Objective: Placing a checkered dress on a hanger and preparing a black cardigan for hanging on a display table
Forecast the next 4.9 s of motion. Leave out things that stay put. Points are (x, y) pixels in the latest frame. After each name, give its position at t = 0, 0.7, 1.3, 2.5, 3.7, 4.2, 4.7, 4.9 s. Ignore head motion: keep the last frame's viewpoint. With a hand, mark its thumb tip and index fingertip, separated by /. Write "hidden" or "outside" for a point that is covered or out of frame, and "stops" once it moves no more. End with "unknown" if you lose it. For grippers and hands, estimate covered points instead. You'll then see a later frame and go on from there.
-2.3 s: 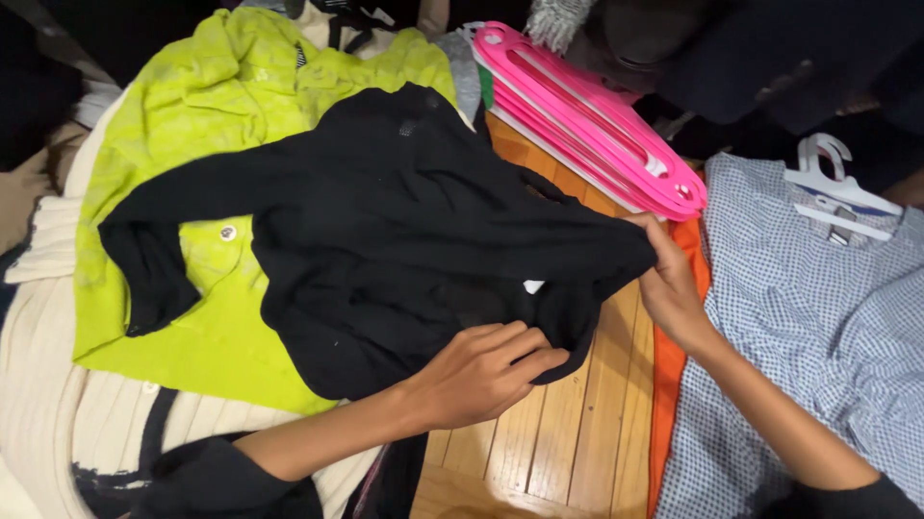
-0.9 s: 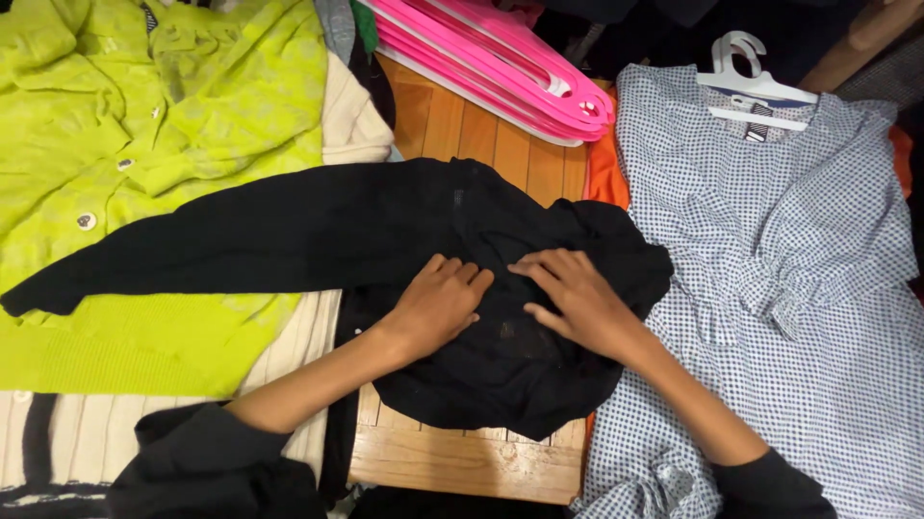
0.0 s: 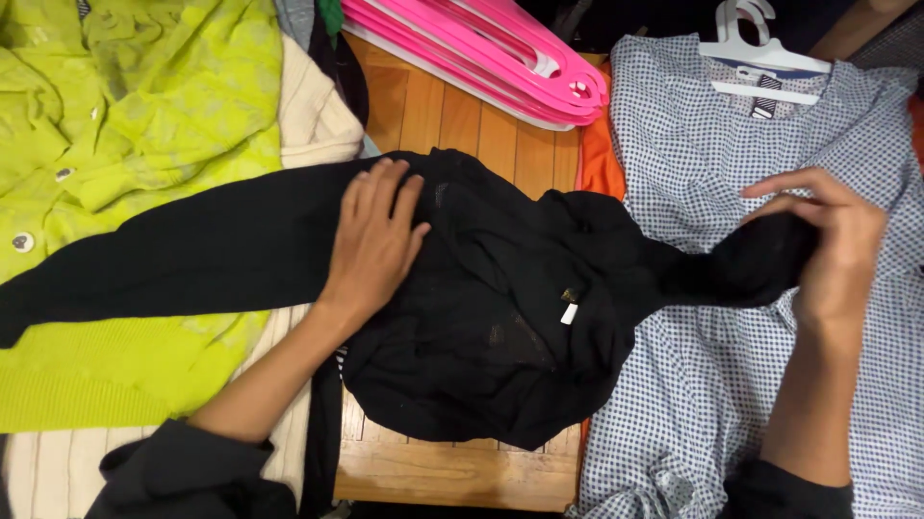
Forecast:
black cardigan: (469, 296) (473, 295) (473, 300) (475, 299) (484, 273) (486, 269) (485, 256) (480, 257)
left hand: (425, 222)/(417, 177) (424, 248)/(391, 190) (414, 237)/(398, 225) (378, 191)/(398, 185) (451, 257)/(455, 212) (462, 275)/(482, 262) (482, 308)/(488, 285) (489, 351)/(488, 318)
right hand: (803, 202)/(749, 192) (585, 259)/(573, 235) (573, 282)/(569, 276) (573, 294)/(567, 253) (556, 272)/(551, 234) (522, 327)/(515, 260) (646, 228)/(647, 189) (714, 222)/(703, 184)

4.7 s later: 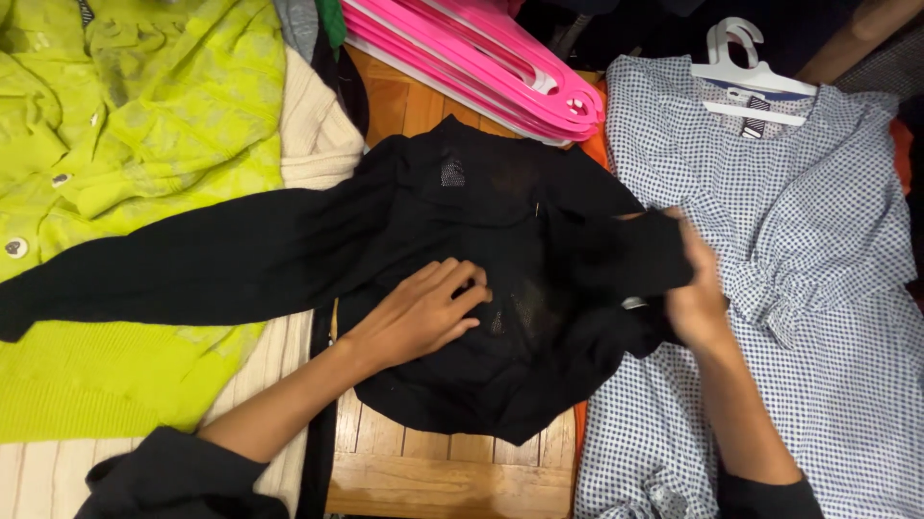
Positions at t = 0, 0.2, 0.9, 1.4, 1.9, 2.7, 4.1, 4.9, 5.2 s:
black cardigan: (484, 267) (479, 267) (492, 276) (493, 283) (494, 288) (479, 295) (489, 292) stops
left hand: (479, 319)/(486, 295) (486, 362)/(485, 328) (490, 339)/(489, 344) (479, 366)/(454, 381) (469, 316)/(467, 319) (441, 170)/(418, 145) (479, 231)/(498, 203) (479, 215)/(484, 225) (459, 202)/(469, 199)
right hand: (642, 242)/(643, 203) (708, 238)/(697, 200) (696, 324)/(656, 325) (644, 394)/(603, 368) (635, 217)/(611, 211) (576, 272)/(573, 260) (609, 235)/(599, 229) (555, 324)/(542, 316) (577, 307)/(575, 306)

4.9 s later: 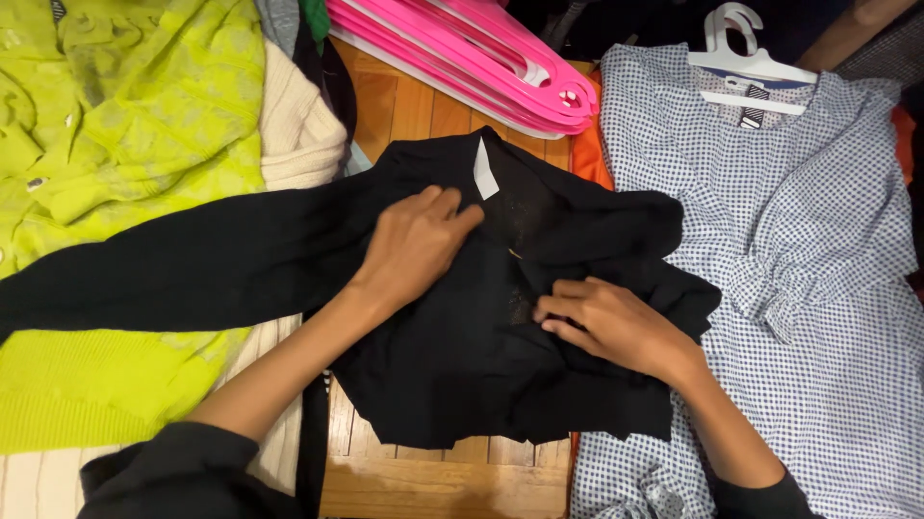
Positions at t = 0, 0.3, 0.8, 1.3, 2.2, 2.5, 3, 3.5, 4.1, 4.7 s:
black cardigan: (476, 288) (475, 288) (474, 283) (477, 271) (491, 271) (480, 265) (480, 263) (467, 258) (472, 261) (491, 263)
left hand: (465, 215)/(471, 224) (443, 203)/(454, 200) (454, 226)/(436, 141) (475, 363)/(487, 339) (459, 304)/(468, 264) (459, 390)/(497, 371) (432, 285)/(450, 262) (396, 207)/(392, 196) (438, 228)/(441, 216) (481, 257)/(460, 268)
right hand: (544, 324)/(532, 316) (566, 308)/(565, 307) (552, 284)/(535, 252) (551, 329)/(522, 311) (567, 283)/(561, 249) (577, 380)/(534, 347) (618, 279)/(613, 262) (596, 282)/(612, 208) (608, 260)/(593, 208) (639, 227)/(640, 210)

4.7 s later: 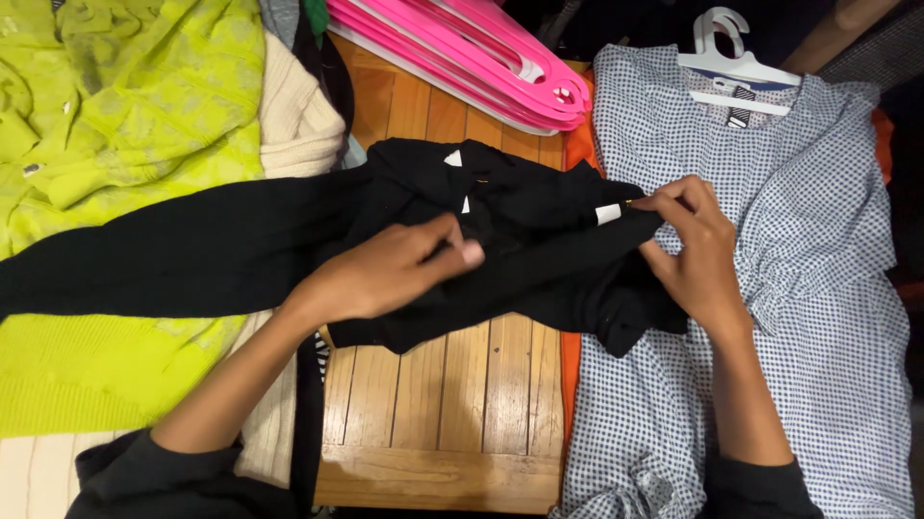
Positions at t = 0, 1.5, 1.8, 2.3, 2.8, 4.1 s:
black cardigan: (488, 259) (479, 273) (477, 280) (482, 289) (484, 294) (477, 312)
left hand: (479, 252)/(458, 264) (467, 377)/(424, 363) (486, 398)/(457, 361) (461, 300)/(452, 260) (430, 271)/(425, 266) (485, 283)/(497, 271)
right hand: (632, 226)/(634, 209) (577, 374)/(590, 373) (556, 334)/(542, 343) (540, 290)/(531, 275) (561, 276)/(576, 271) (516, 291)/(513, 275)

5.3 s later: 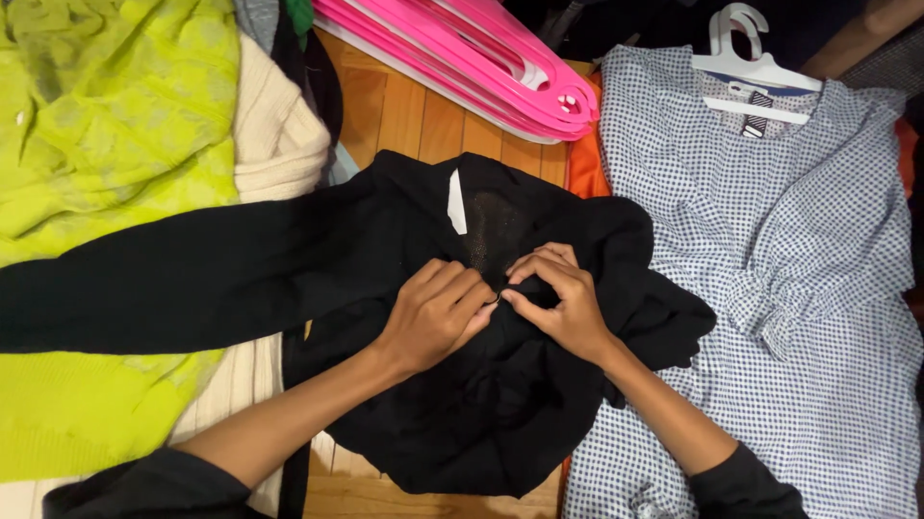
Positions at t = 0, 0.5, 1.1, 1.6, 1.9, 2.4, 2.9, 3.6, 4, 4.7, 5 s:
left hand: (498, 299)/(484, 302) (499, 300)/(497, 291) (498, 299)/(494, 294) (498, 302)/(499, 294) (502, 310)/(501, 298) (500, 311)/(493, 316) (502, 312)/(487, 323) (499, 306)/(494, 303) stops
right hand: (503, 289)/(512, 285) (508, 291)/(515, 293) (508, 295)/(508, 297) (512, 292)/(509, 294) (511, 294)/(509, 298) (506, 310)/(510, 314) (507, 308)/(510, 315) (507, 301)/(504, 296) stops

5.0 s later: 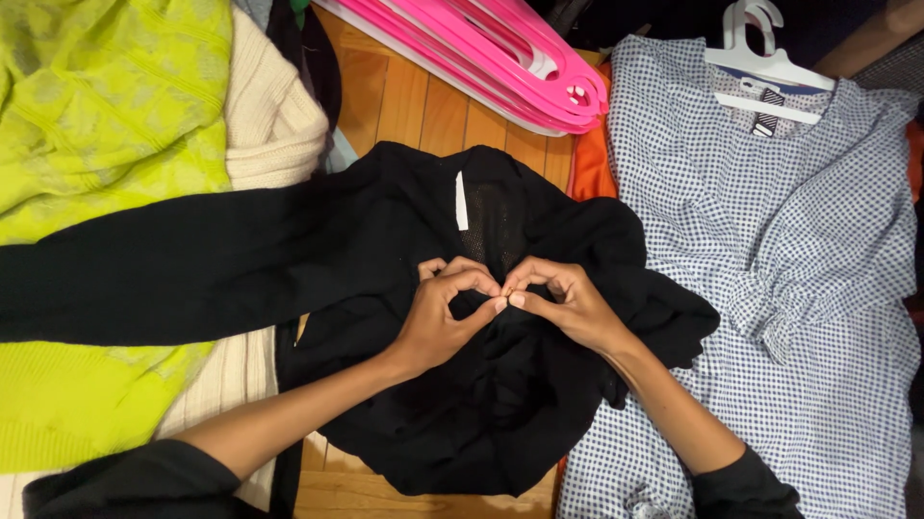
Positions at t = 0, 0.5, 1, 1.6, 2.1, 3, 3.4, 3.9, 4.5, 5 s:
black cardigan: (484, 334) (484, 325) (487, 324) (486, 329) (486, 325) (473, 326) (464, 324) (418, 331) (422, 325) (438, 322)
pink plastic hanger: (471, 27) (471, 27) (471, 27) (471, 27) (471, 27) (471, 27) (471, 27) (471, 27) outside (535, 105)
left hand: (502, 306)/(498, 304) (496, 287)/(492, 284) (491, 281)/(495, 277) (494, 286)/(496, 285) (491, 280)/(491, 287) (405, 203)/(411, 201) (334, 212)/(334, 212) (333, 216)/(331, 216) (340, 218)/(335, 220) (352, 217)/(351, 208)
right hand: (507, 297)/(500, 293) (514, 286)/(510, 257) (509, 283)/(514, 273) (509, 288)/(519, 282) (516, 279)/(526, 271) (647, 221)/(659, 248) (639, 202)/(652, 184) (539, 42)/(533, 23) (550, 26)/(546, 18) (640, 134)/(654, 119)

